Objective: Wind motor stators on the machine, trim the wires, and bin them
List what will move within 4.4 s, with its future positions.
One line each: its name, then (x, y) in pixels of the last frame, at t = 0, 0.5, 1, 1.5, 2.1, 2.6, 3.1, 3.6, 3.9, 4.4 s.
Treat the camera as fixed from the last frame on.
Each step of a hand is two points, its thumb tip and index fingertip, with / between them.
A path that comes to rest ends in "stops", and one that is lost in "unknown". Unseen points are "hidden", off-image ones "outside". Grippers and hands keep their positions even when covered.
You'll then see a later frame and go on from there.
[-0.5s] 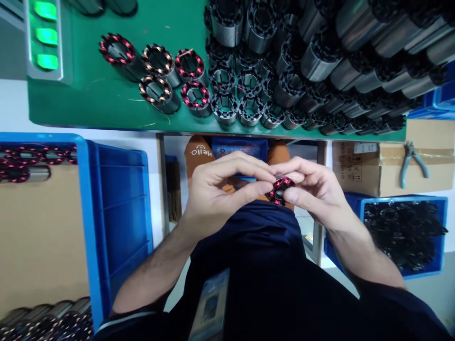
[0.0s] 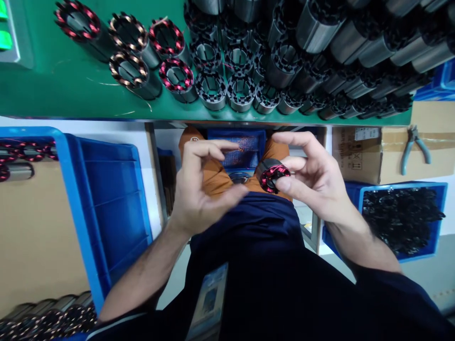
stator with red windings: (272, 176) (267, 194) (254, 183) (250, 188) (255, 194) (266, 191) (267, 200) (273, 196) (271, 200) (265, 195)
left hand: (255, 185)/(235, 162) (272, 201)/(284, 180) (274, 187)/(265, 166) (275, 184)/(262, 173) (270, 188)/(270, 175) (271, 192)/(280, 180) (279, 211)/(282, 198) (276, 207)/(287, 201) (276, 204)/(286, 200) (269, 201)/(281, 190)
right hand: (270, 193)/(272, 143) (275, 196)/(281, 179) (271, 206)/(274, 189) (268, 190)/(262, 166) (264, 191)/(267, 185) (279, 201)/(285, 197) (295, 204)/(296, 192) (281, 223)/(298, 220) (309, 209)/(327, 203) (293, 215)/(325, 211)

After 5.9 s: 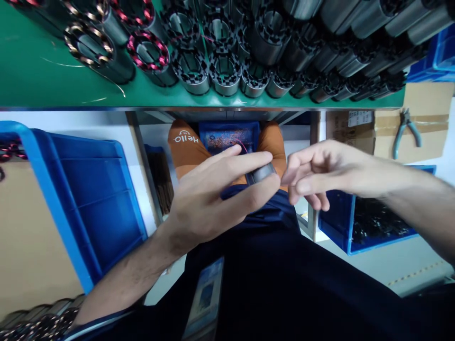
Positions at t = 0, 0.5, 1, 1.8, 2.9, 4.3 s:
stator with red windings: (260, 173) (50, 87) (47, 46) stops
stator with copper windings: hidden outside outside (239, 163) (285, 163) (251, 173)
left hand: (257, 184)/(272, 181) (88, 104)/(70, 94) outside unknown

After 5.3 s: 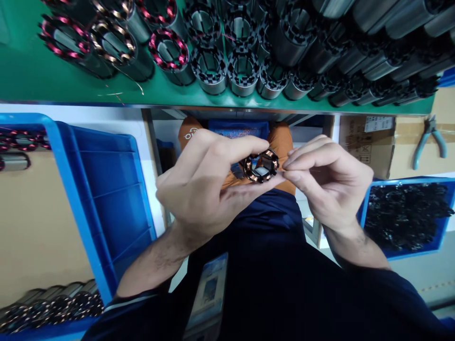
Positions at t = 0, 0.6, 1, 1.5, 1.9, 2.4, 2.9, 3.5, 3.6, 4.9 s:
stator with copper windings: (259, 166) (265, 176) (259, 179) (270, 181) (281, 178) (277, 188) (281, 185) (284, 186) (283, 185) outside
left hand: (279, 166)/(268, 146) (278, 170)/(278, 151) (276, 176)/(276, 168) (280, 194)/(287, 179) (280, 192)/(293, 193) (283, 194)/(294, 185) (285, 188)/(295, 176) (288, 193)/(301, 182) (287, 192)/(299, 178) (21, 58)/(17, 66)
right hand: (278, 176)/(284, 172) (274, 180)/(271, 164) (271, 185)/(274, 180) (282, 198)/(291, 196) (311, 199)/(297, 199) (313, 230)/(333, 199) (305, 198)/(328, 207) (302, 194)/(327, 205) (305, 191)/(333, 204) (311, 184)/(325, 184)

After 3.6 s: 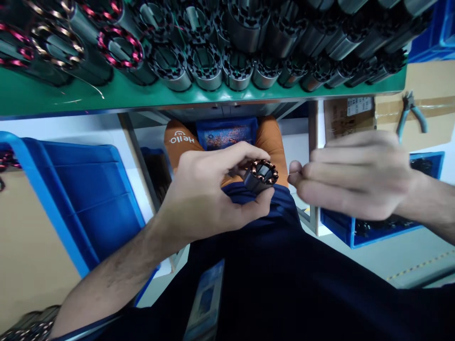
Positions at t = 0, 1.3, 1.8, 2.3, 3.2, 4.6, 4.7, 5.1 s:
stator with copper windings: (260, 175) outside outside stops
stator with copper windings: hidden hidden hidden hidden (262, 134) (238, 176) (241, 182) (224, 169)
left hand: (266, 182)/(274, 166) outside outside unknown
right hand: (282, 179)/(313, 189) (287, 171)/(307, 170) (264, 197)/(275, 196) (273, 171)/(264, 166) (253, 157)/(261, 108) (242, 198)/(236, 147) (248, 183)/(250, 164) (251, 179)/(257, 155)

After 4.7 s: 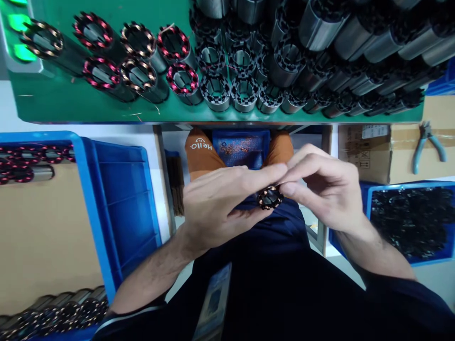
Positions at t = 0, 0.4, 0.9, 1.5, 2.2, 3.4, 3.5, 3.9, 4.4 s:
stator with copper windings: (269, 196) (256, 184) (257, 185) (262, 195) (266, 195) (282, 201) (272, 192) (287, 196) (286, 196)
left hand: (280, 198)/(284, 174) (281, 189)/(264, 165) (285, 183)/(268, 165) (284, 191)/(278, 178) (279, 204)/(283, 190) (278, 200)/(291, 192) (273, 196)/(283, 183) (283, 202)/(298, 204) (279, 200)/(300, 208)
right hand: (274, 197)/(278, 181) (279, 194)/(285, 174) (275, 183)/(274, 172) (272, 192)/(275, 186) unknown

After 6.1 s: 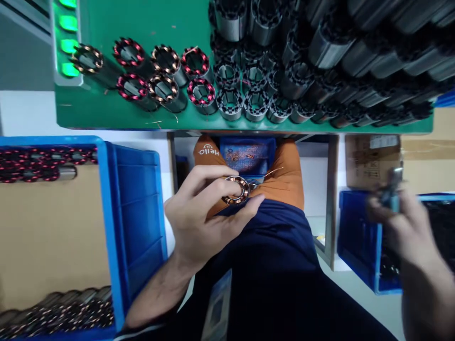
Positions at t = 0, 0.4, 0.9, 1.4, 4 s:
stator with copper windings: (235, 189) (219, 202) (215, 203) (214, 193) outside
blue-handled wire cutters: (391, 192) (248, 203) (238, 201) (252, 186) hidden
left hand: (257, 191)/(244, 196) (239, 196)/(224, 207) (235, 195)/(221, 207) (237, 196)/(222, 198) outside
right hand: (343, 208)/(345, 204) (261, 218)/(242, 197) (263, 216)/(235, 193) (266, 199)/(246, 182) unknown

